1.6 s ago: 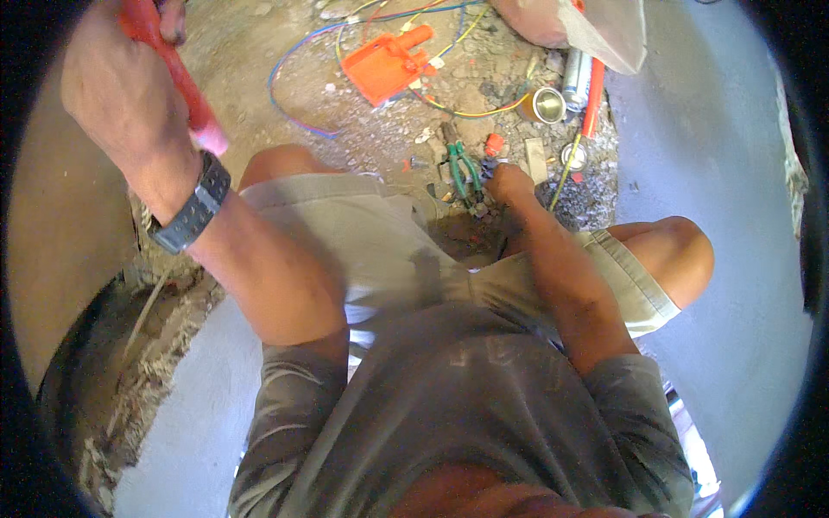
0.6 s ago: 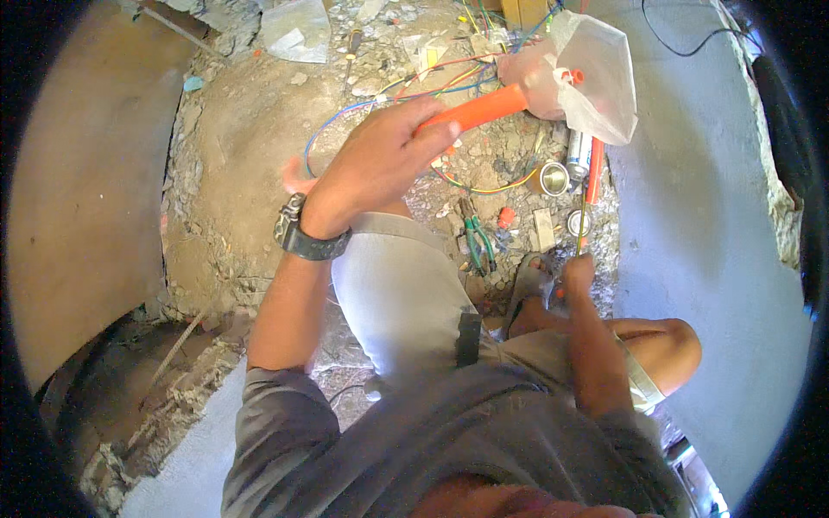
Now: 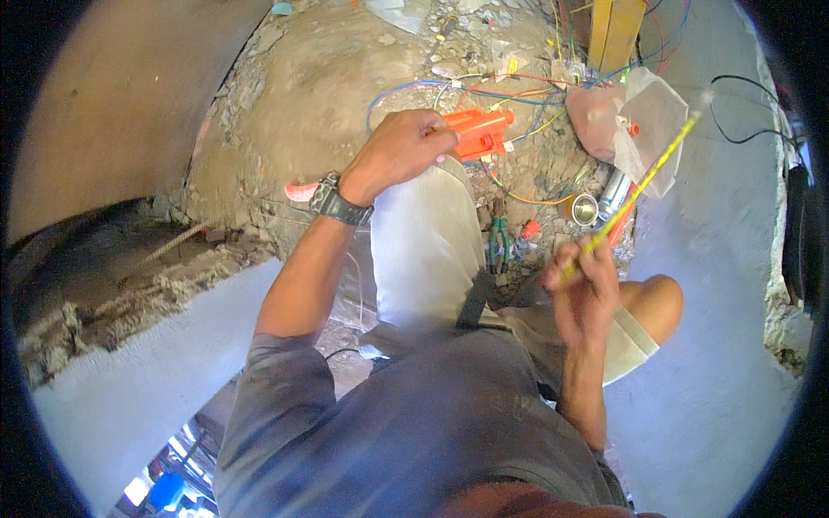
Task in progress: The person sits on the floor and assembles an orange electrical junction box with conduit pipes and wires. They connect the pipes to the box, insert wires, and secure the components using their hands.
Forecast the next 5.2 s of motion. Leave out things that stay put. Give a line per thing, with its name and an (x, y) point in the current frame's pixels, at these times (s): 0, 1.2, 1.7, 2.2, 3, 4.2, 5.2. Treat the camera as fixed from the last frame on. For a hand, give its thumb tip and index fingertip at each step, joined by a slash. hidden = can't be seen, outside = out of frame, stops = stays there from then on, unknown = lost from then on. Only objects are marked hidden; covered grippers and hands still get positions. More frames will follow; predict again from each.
long bent orange conduit pipe: (382, 155) (368, 163) (367, 141) (355, 142) (359, 143) (368, 145) (369, 140)
yellow hacksaw blade: (635, 192) (433, 110) (437, 86) (417, 76) (419, 100) (428, 102) (432, 97)
left hand: (447, 139)/(441, 144) (447, 134)/(425, 149) (449, 116)/(426, 124) (437, 122)/(418, 122) (431, 120)/(423, 122) (434, 114)/(430, 116) (434, 121)/(427, 120)
right hand: (590, 247)/(585, 232) (473, 194)/(471, 149) (469, 159)/(467, 116) (454, 143)/(450, 101) (457, 151)/(452, 119) (464, 151)/(454, 120) (455, 143)/(454, 123)

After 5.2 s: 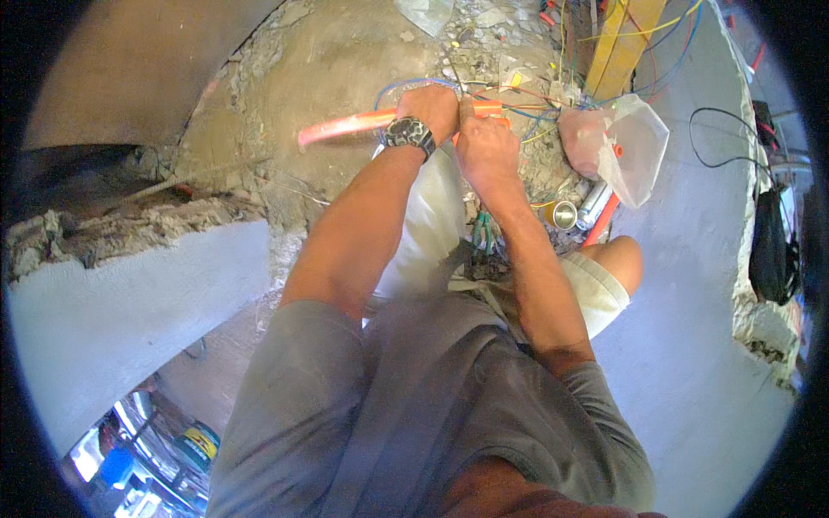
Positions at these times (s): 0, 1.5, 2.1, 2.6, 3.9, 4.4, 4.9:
yellow hacksaw blade: (459, 83) (451, 97) (459, 82) (455, 90) (456, 130) (442, 89) (449, 85)
right hand: (465, 130)/(466, 113) (466, 146)/(466, 119) (469, 125)/(466, 101) (460, 133)/(461, 96) (473, 193)/(472, 153) (447, 151)/(451, 149) (458, 118)/(464, 117)

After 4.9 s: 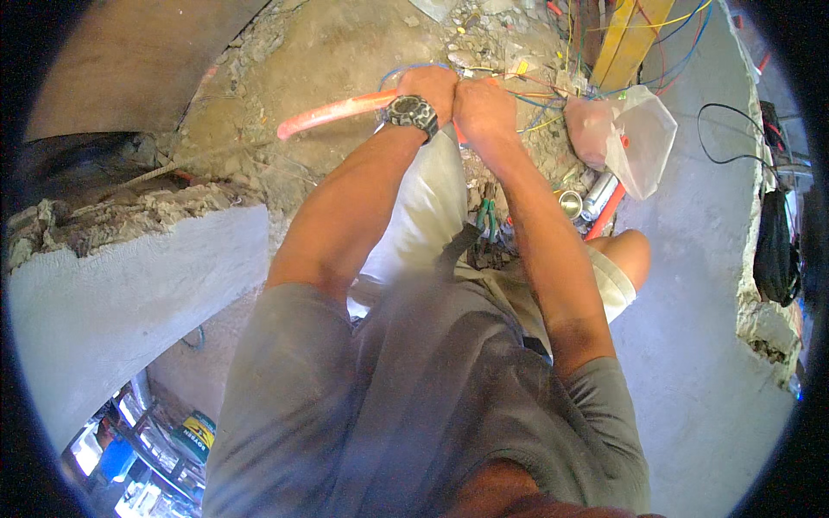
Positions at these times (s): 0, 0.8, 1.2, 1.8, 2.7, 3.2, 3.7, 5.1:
long bent orange conduit pipe: (370, 101) (380, 106) (391, 99) (375, 110) (539, 65) (559, 77) (560, 69) (560, 69)
yellow hacksaw blade: (456, 67) (466, 110) (478, 66) (496, 104) (514, 185) (517, 196) (522, 211) (522, 211)
orange junction box: (472, 121) (472, 121) (472, 121) (472, 121) (472, 121) (472, 121) (459, 119) (511, 80)
left hand: (447, 93)/(441, 94) (449, 89)/(442, 90) (464, 98)/(457, 96) (450, 94)/(440, 90) (534, 113)/(532, 108) (553, 89)/(547, 79) (450, 126)/(443, 126) (507, 73)/(512, 73)
right hand: (464, 101)/(470, 100) (469, 164)/(474, 161) (488, 120)/(492, 120) (495, 139)/(498, 145) (504, 222)/(505, 227) (493, 156)/(497, 152) (465, 116)/(467, 112) (558, 138)/(557, 138)

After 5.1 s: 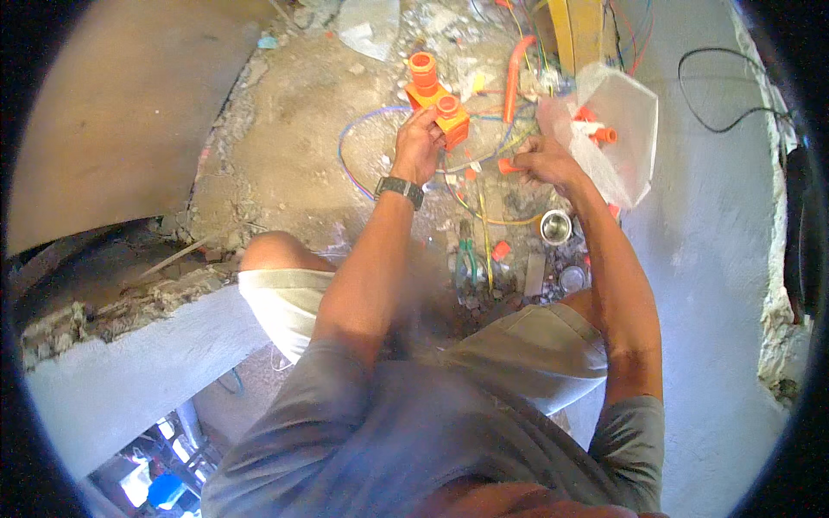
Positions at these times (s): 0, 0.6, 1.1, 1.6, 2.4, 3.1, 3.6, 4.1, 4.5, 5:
orange junction box: (438, 114) (397, 74) (418, 106) (428, 107) (413, 130) (407, 123) (418, 121) (416, 123) stops
short orange pipe piece: (513, 164) (544, 174) (560, 187) (518, 193) (548, 156) (546, 139) (534, 138) (526, 135) stops
left hand: (434, 107)/(445, 102) (415, 77)/(436, 79) (439, 114)/(458, 115) (470, 150)/(463, 158) (479, 167)/(470, 134) (484, 162)/(466, 123) (488, 160)/(472, 126) (486, 163)/(473, 135) (486, 167)/(475, 138) (488, 171)/(477, 145)
right hand: (514, 160)/(516, 159) (536, 127)/(535, 133) (556, 155)/(536, 133) (494, 201)/(497, 170) (536, 160)/(542, 130) (535, 132)/(533, 123) (516, 131)/(518, 124) (504, 128)/(507, 121) (500, 126)/(503, 119) (497, 132)/(498, 120)

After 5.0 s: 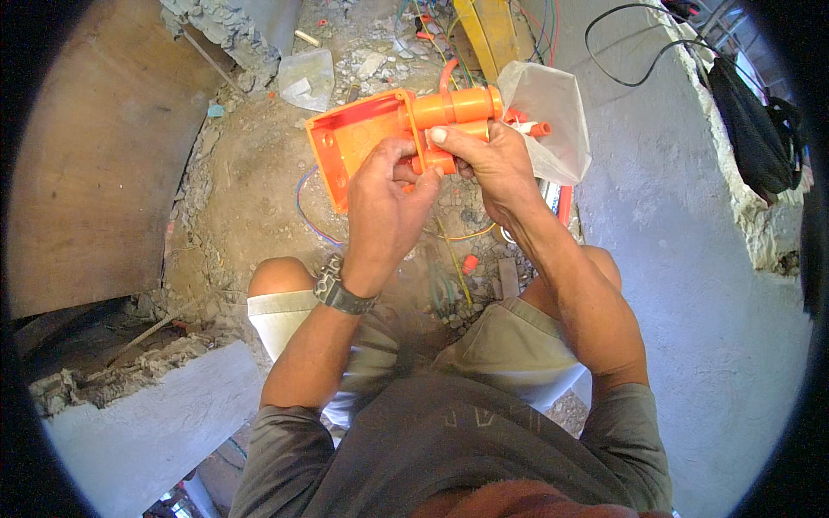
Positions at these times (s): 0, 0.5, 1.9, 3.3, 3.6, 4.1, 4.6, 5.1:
orange junction box: (364, 145) (360, 150) (359, 144) (351, 148) (350, 147) (347, 143) stops
short orange pipe piece: (459, 133) (457, 136) (453, 134) (440, 135) (440, 134) (440, 134) (440, 133) (433, 133)
left hand: (436, 172)/(421, 151) (429, 171)/(417, 151) (426, 165)/(408, 144) (422, 168)/(399, 146) (421, 168)/(398, 145) (419, 168)/(400, 145) (421, 160)/(400, 146) (414, 151)/(394, 146)
right hand: (435, 132)/(435, 125) (434, 131)/(436, 127) (431, 132)/(433, 128) (420, 131)/(424, 131) (420, 131)/(421, 129) (419, 133)/(419, 123) (419, 133)/(421, 126) (412, 132)/(414, 132)

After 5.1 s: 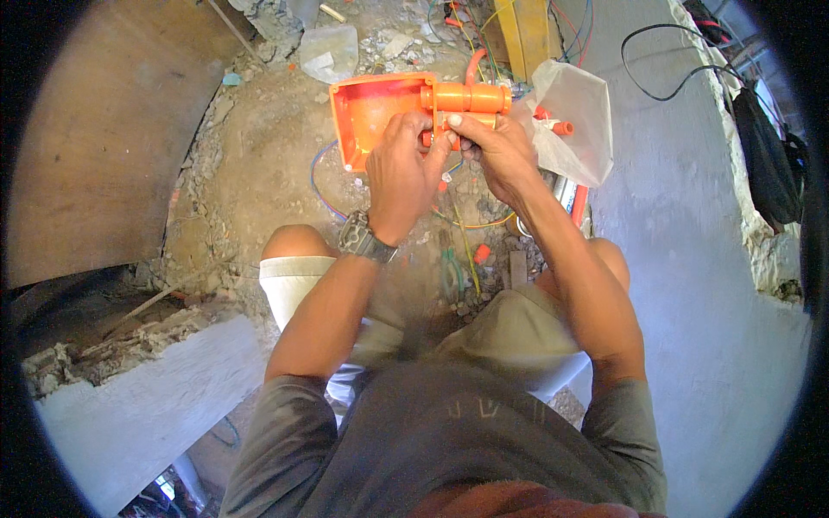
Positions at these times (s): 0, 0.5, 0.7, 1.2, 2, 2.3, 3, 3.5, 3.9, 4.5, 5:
orange junction box: (382, 119) (372, 148) (369, 166) (370, 199) (382, 217) (380, 221) (379, 224) (379, 205) (383, 214) (391, 218) (394, 215)
short orange pipe piece: (470, 122) (434, 154) (420, 180) (411, 207) (421, 217) (419, 218) (419, 220) (415, 194) (426, 211) (434, 220) (437, 223)
small orange conduit adapter: (482, 254) (482, 254) (482, 254) (482, 254) (482, 254) (482, 254) (482, 254) (482, 254) (481, 250) (472, 235) (449, 216)
left hand: (451, 138)/(430, 130) (414, 159)/(403, 152) (403, 181)/(394, 175) (399, 211)/(390, 205) (411, 226)/(404, 199) (416, 228)/(412, 199) (410, 227)/(407, 201) (408, 203)/(400, 179) (416, 219)/(415, 194) (421, 221)/(426, 203) (421, 221)/(428, 203)
right hand: (450, 119)/(450, 119) (419, 147)/(421, 151) (408, 169)/(411, 174) (419, 192)/(406, 205) (438, 197)/(415, 217) (436, 196)/(414, 218) (440, 195)/(417, 216) (471, 199)/(472, 211) (480, 257)/(493, 262) (473, 245)/(482, 236) (459, 222)/(460, 216)

